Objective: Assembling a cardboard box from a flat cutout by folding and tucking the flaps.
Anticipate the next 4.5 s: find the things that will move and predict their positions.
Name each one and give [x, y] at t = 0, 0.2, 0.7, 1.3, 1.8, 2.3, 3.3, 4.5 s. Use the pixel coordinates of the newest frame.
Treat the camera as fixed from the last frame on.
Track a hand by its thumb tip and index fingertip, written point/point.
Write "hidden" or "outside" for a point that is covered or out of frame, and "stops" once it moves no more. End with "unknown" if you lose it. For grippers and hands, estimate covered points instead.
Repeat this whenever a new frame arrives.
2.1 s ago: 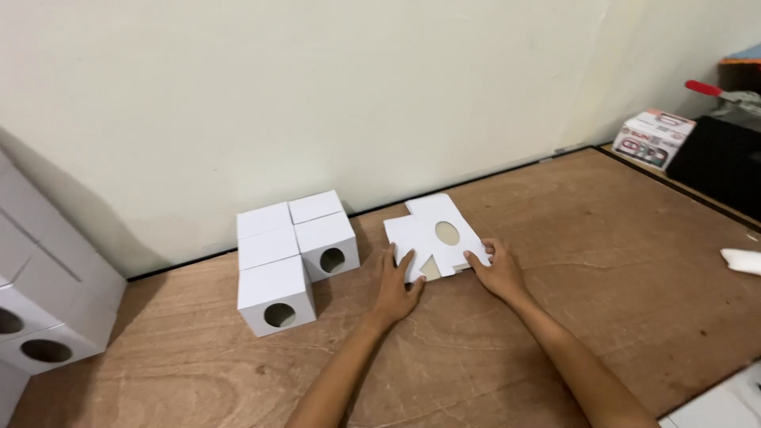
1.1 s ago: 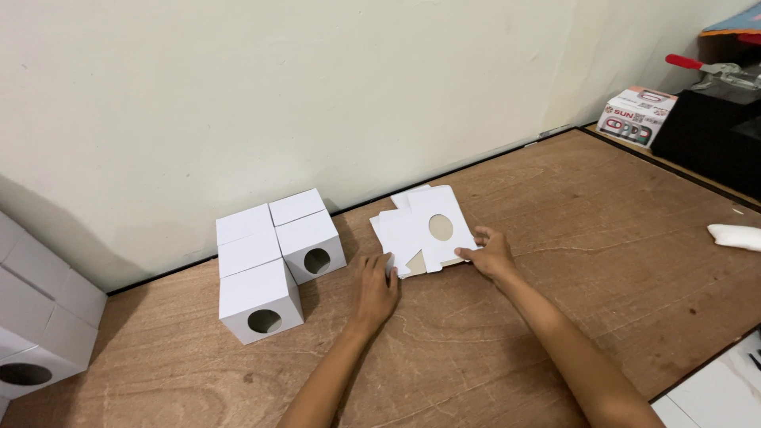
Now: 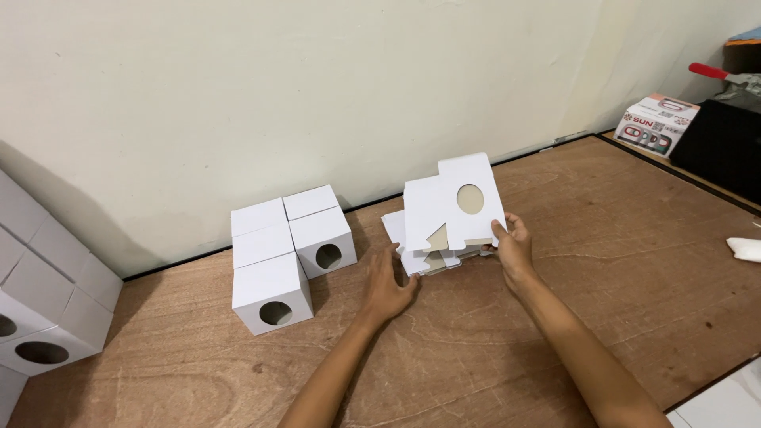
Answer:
white cardboard box cutout with oval window: [452, 208] [435, 203] [298, 190] [211, 238] [191, 244] [199, 243] [218, 239] [304, 257]
left hand: [416, 278]/[400, 246] [372, 245]/[386, 234] [252, 228]/[255, 218] [191, 284]/[203, 271] [175, 295]/[179, 281] [176, 292]/[183, 276] [192, 282]/[199, 267] [273, 303]/[299, 290]
right hand: [495, 222]/[499, 215] [482, 223]/[485, 215] [415, 237]/[394, 232] [291, 312]/[308, 277] [278, 319]/[295, 282] [281, 319]/[295, 284] [280, 314]/[301, 279] [330, 301]/[351, 253]

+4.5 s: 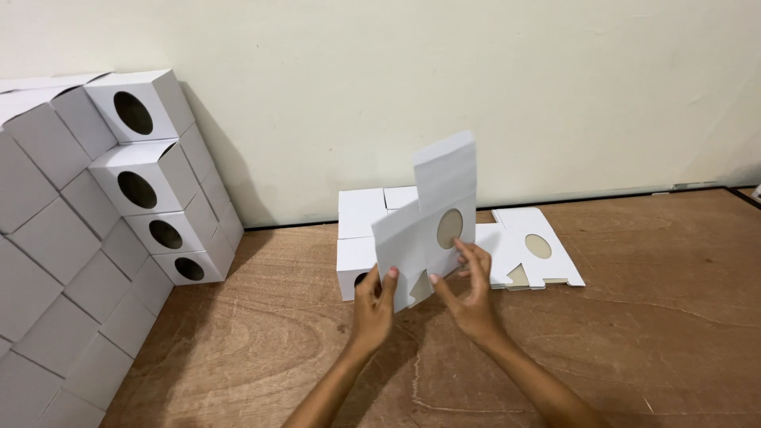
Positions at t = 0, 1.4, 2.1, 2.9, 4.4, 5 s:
white cardboard box cutout with oval window: [428, 232] [468, 275] [439, 278] [431, 289] [426, 315] [427, 306]
left hand: [394, 264]/[412, 261] [424, 344]/[394, 266] [421, 338]/[417, 311] [386, 297]/[392, 275] [362, 284]/[369, 309] [363, 287]/[377, 304]
right hand: [431, 279]/[456, 242] [457, 366]/[453, 299] [458, 321]/[464, 281] [440, 313]/[455, 277] [477, 280]/[463, 277] [479, 279]/[473, 297]

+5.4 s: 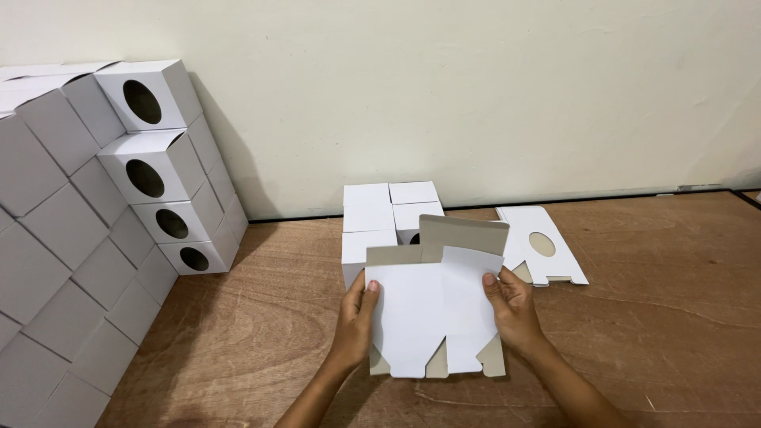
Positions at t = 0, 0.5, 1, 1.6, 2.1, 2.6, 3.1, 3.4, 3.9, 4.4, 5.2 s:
white cardboard box cutout with oval window: [436, 301] [430, 283] [435, 275] [434, 259] [431, 195] [422, 152] [447, 160] [453, 158] [440, 151] [447, 167] [433, 183]
left hand: [375, 281]/[387, 261] [366, 278]/[380, 269] [368, 279]/[384, 277] [371, 269]/[386, 260] [361, 218]/[360, 204] [349, 192]/[359, 168] [367, 200]/[376, 182] [379, 196]/[384, 176] [361, 184]/[374, 165] [375, 189]/[385, 170] [442, 216]/[360, 173]
right hand: [486, 276]/[474, 264] [480, 280]/[468, 260] [486, 273]/[481, 257] [485, 261]/[474, 249] [497, 216]/[486, 203] [526, 183]/[507, 168] [510, 192]/[498, 192] [518, 170]/[496, 161] [514, 182]/[495, 171] [513, 171]/[489, 156] [517, 184]/[490, 180]

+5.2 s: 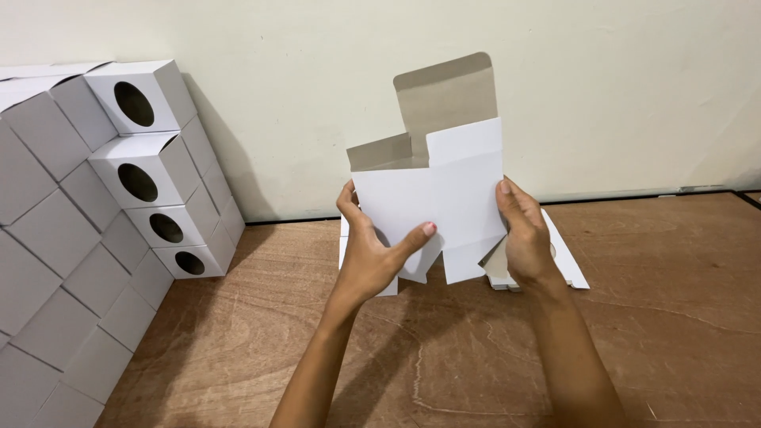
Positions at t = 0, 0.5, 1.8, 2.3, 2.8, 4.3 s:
white cardboard box cutout with oval window: [432, 190] [430, 196] [436, 259] [429, 278] [426, 284] [431, 276]
left hand: [440, 227]/[356, 179] [444, 240]/[359, 168] [382, 262]/[378, 242] [375, 286]/[377, 277] [376, 284]/[382, 273] [377, 288]/[380, 270]
right hand: [518, 191]/[490, 186] [485, 199]/[454, 171] [476, 252]/[465, 243] [466, 271]/[455, 260] [464, 277]/[450, 268] [475, 271]/[466, 261]

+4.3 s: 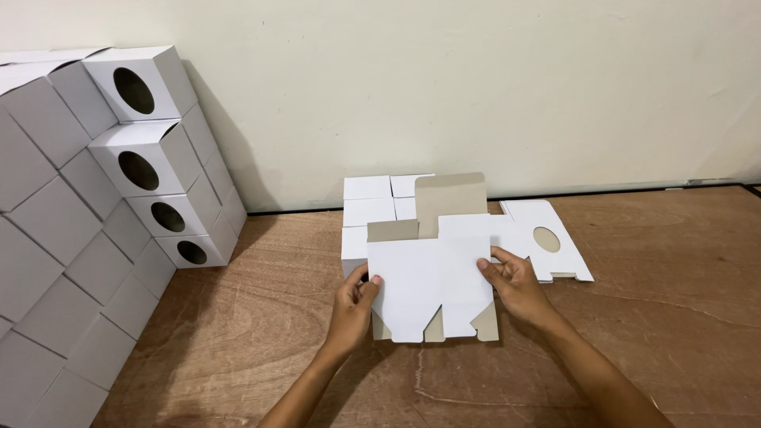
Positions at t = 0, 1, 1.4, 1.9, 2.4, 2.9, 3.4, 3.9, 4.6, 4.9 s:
white cardboard box cutout with oval window: [434, 266] [434, 251] [430, 261] [428, 279] [438, 271] [440, 303] [434, 293] [418, 258] [425, 253] [431, 252]
left hand: [379, 279]/[382, 260] [367, 284]/[373, 266] [360, 276]/[373, 266] [353, 273]/[368, 267] [371, 281]/[359, 257] [420, 330]/[405, 270] [409, 331]/[402, 298] [374, 282]/[375, 268] [374, 276]/[372, 253] [372, 281]/[380, 258]
right hand: [478, 262]/[469, 252] [484, 261]/[473, 240] [486, 257]/[470, 242] [480, 263]/[470, 238] [498, 253]/[491, 236] [465, 296]/[470, 275] [443, 303]/[453, 290] [471, 265]/[480, 233] [472, 272]/[461, 248] [478, 267]/[463, 258]

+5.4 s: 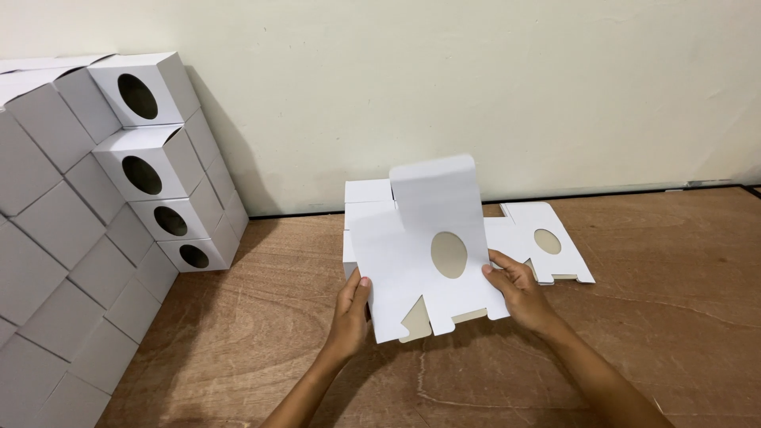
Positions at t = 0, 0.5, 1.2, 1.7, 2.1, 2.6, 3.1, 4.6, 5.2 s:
white cardboard box cutout with oval window: [426, 256] [428, 263] [426, 264] [428, 274] [426, 285] [429, 298] [424, 310] [439, 313] [440, 310]
left hand: [368, 277]/[381, 258] [366, 277]/[378, 257] [365, 273]/[380, 259] [365, 281]/[380, 274] [366, 289]/[371, 278] [366, 291]/[382, 287] [361, 290]/[377, 288] [431, 354]/[376, 278] [432, 357]/[380, 278]
right hand: [484, 266]/[466, 253] [486, 263]/[469, 254] [483, 258]/[471, 243] [484, 268]/[473, 254] [478, 275]/[468, 266] [481, 275]/[477, 266] [475, 286]/[472, 278] [500, 305]/[448, 293] [496, 314]/[486, 324]

